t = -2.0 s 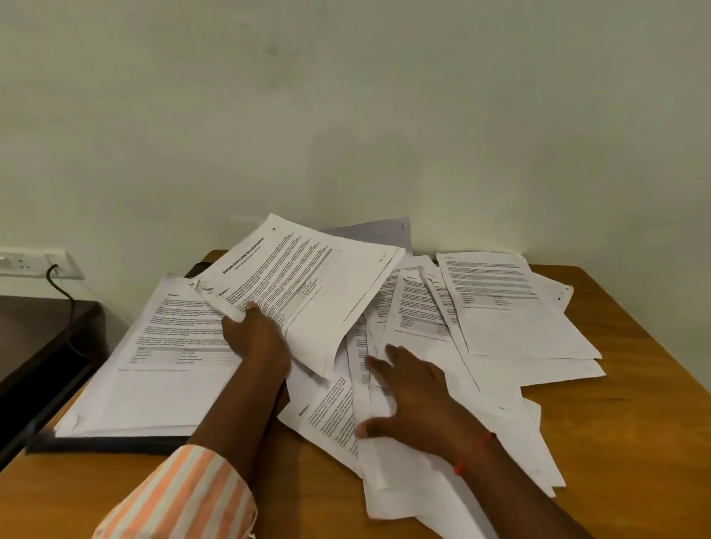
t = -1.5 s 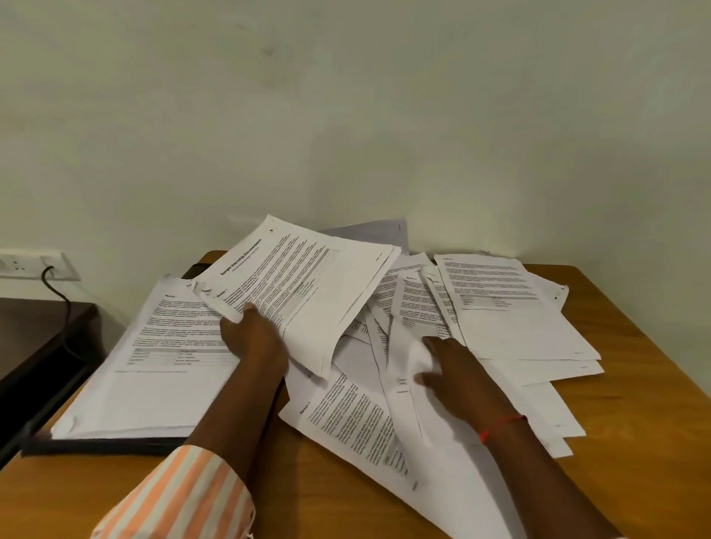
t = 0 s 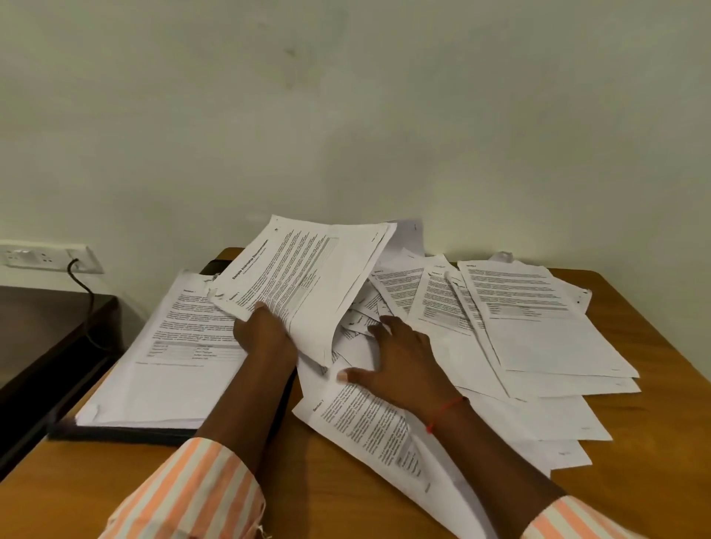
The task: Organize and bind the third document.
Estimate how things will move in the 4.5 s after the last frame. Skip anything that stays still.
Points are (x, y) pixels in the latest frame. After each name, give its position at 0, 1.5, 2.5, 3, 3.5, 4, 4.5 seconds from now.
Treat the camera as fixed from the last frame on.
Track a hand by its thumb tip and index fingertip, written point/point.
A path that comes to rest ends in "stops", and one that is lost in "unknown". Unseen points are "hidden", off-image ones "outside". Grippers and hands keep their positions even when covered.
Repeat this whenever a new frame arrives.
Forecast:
stack of printed pages with title sheet: (302, 280) (306, 281) (301, 280) (286, 272) (295, 274) (266, 272) (344, 313)
bunch of loose printed sheets: (417, 411) (431, 403) (422, 415) (425, 413) (424, 384) (367, 190) (459, 110)
left hand: (266, 305)/(258, 296) (266, 305)/(258, 299) (267, 304)/(260, 296) (265, 306)/(259, 302) (267, 306)/(261, 303) (260, 301)/(261, 302) (283, 293)/(274, 288)
right hand: (341, 375)/(369, 323) (382, 357)/(386, 356) (383, 363)/(384, 331) (390, 343)/(359, 309) (396, 294)/(380, 286) (443, 147)/(435, 144) (548, 108)/(541, 94)

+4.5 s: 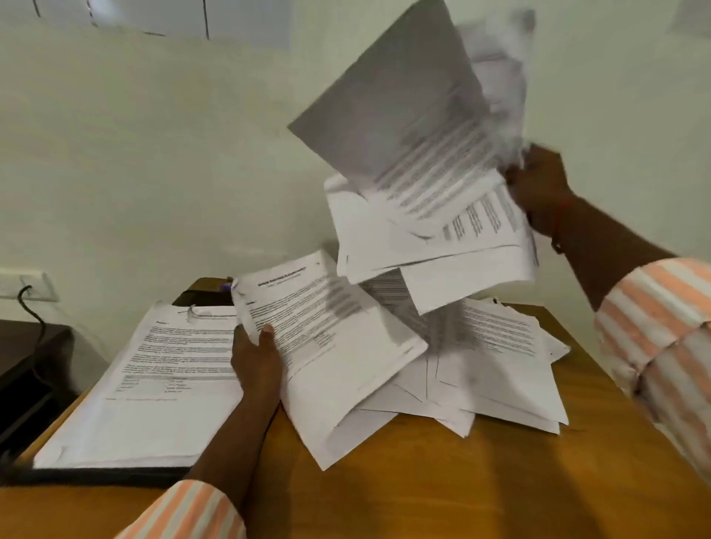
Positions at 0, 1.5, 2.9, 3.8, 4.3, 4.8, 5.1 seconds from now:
stack of printed pages with title sheet: (322, 345) (341, 347) (358, 384) (327, 333) (322, 329) (319, 326) (325, 329)
bunch of loose printed sheets: (428, 167) (418, 465) hidden hidden hidden hidden hidden
printed sheet with table: hidden hidden (479, 370) (518, 400) (521, 395) (521, 395) hidden
printed sheet with table: hidden hidden (415, 464) (415, 464) (393, 448) (371, 445) (486, 388)
left hand: (264, 325)/(254, 319) (291, 311)/(287, 306) (311, 332)/(308, 325) (287, 328)/(287, 319) stops
right hand: (500, 172)/(494, 160) (414, 405)/(432, 381) (510, 352)/(513, 341) (457, 398)/(470, 365) (390, 423)/(409, 415) (398, 402)/(412, 389) (516, 355)/(530, 342)

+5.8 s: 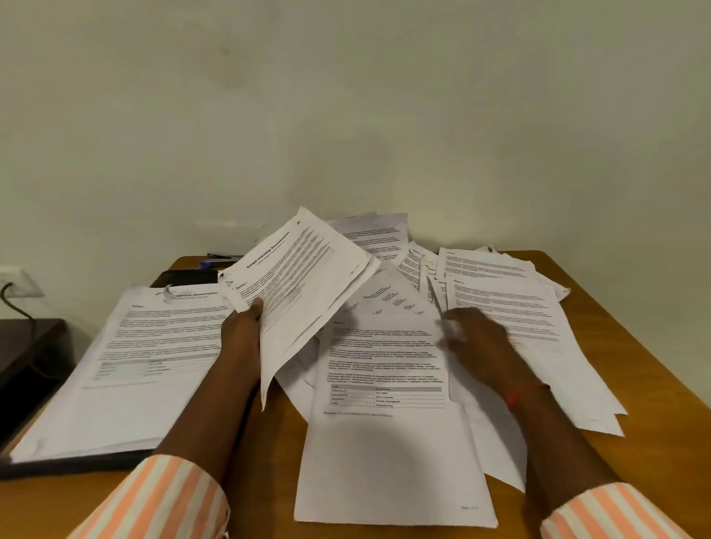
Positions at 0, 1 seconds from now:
printed sheet with table: (389, 413) (470, 331)
right hand: (440, 343)/(444, 320) (479, 291)/(490, 287)

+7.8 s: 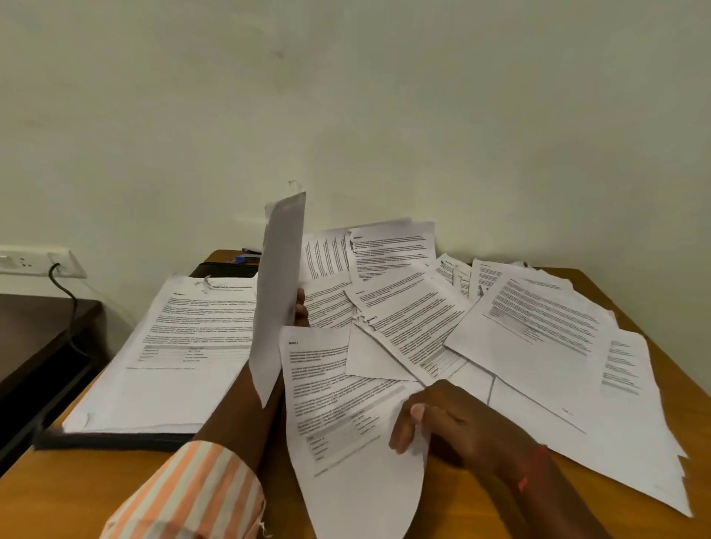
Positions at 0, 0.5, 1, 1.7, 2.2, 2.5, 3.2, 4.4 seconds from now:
stack of printed pages with title sheet: hidden hidden (331, 286) (275, 280) (269, 296) (265, 307) (380, 330) (408, 288)
printed sheet with table: (355, 422) (353, 430) (408, 429) hidden hidden hidden hidden hidden
printed sheet with table: hidden hidden hidden (348, 368) (353, 393) (340, 362) hidden hidden
right hand: (414, 403)/(399, 447) (413, 410)/(396, 438) (441, 381)/(467, 368) (405, 388)/(417, 361) (417, 408)/(429, 386) (395, 375)/(379, 342) (441, 334)/(445, 322) (441, 323)/(449, 317)

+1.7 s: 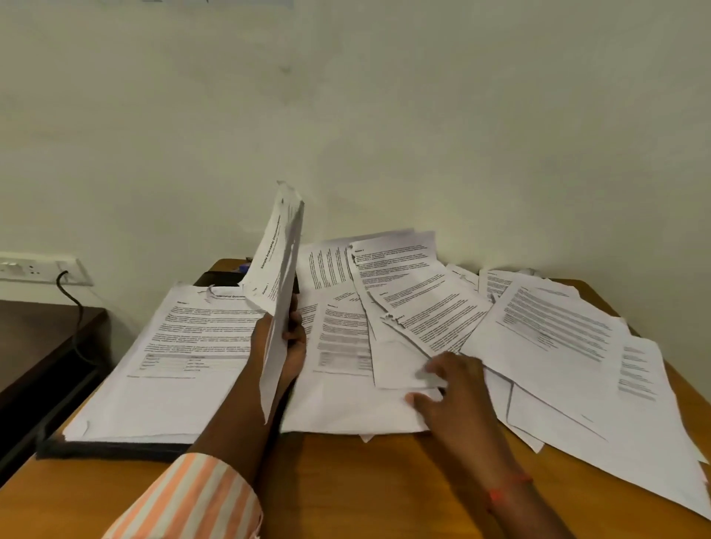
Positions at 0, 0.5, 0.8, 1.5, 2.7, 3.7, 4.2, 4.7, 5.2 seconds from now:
stack of printed pages with title sheet: (278, 289) (271, 305) (267, 316) (382, 340) (410, 297) (418, 340) (437, 386) (422, 375) (395, 364)
printed sheet with table: (350, 378) (355, 403) (341, 372) hidden hidden hidden hidden hidden hidden
printed sheet with table: (550, 345) (550, 345) (550, 345) (550, 345) (550, 345) (523, 314) hidden hidden hidden
right hand: (407, 399)/(419, 371) (419, 420)/(432, 397) (397, 386)/(380, 352) (443, 344)/(447, 333) (443, 334)/(451, 327) (546, 352)/(537, 347) (496, 344)/(472, 348) (459, 356)/(452, 336) (438, 277)/(436, 286)

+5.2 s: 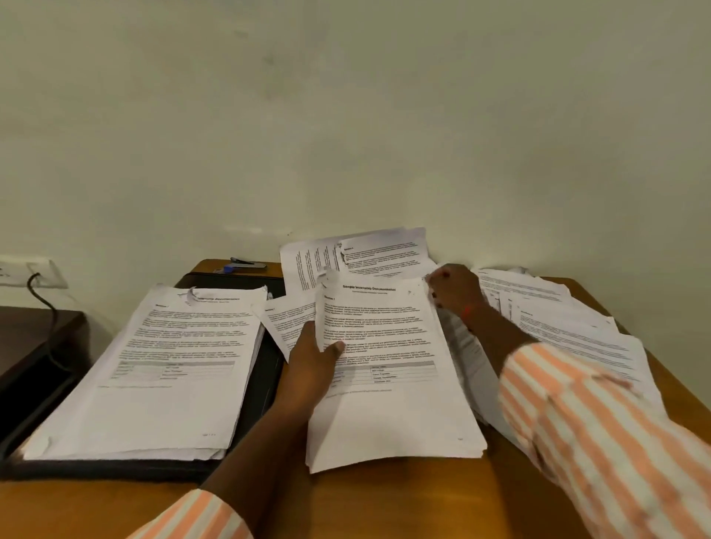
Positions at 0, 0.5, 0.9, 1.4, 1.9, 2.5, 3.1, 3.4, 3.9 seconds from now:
stack of printed pages with title sheet: (387, 369) (376, 367) (378, 361) (373, 336) (412, 383) (414, 338) (382, 296) (372, 295) (390, 339)
printed sheet with table: (384, 253) (379, 257) (408, 194) (488, 307) hidden hidden hidden hidden hidden
left hand: (341, 339)/(332, 319) (330, 337)/(324, 321) (335, 331)/(328, 315) (332, 327)/(325, 305) (361, 341)/(361, 322) (358, 313)/(351, 289) (351, 310)/(322, 297) (355, 317)/(330, 294) (362, 342)/(346, 316)
right hand: (429, 279)/(428, 288) (419, 261)/(426, 259) (463, 181)/(456, 177) (545, 275)/(539, 276) (488, 326)/(477, 329) (458, 319)/(462, 290) (421, 330)/(426, 310) (419, 337)/(420, 324) (501, 359)/(517, 366)

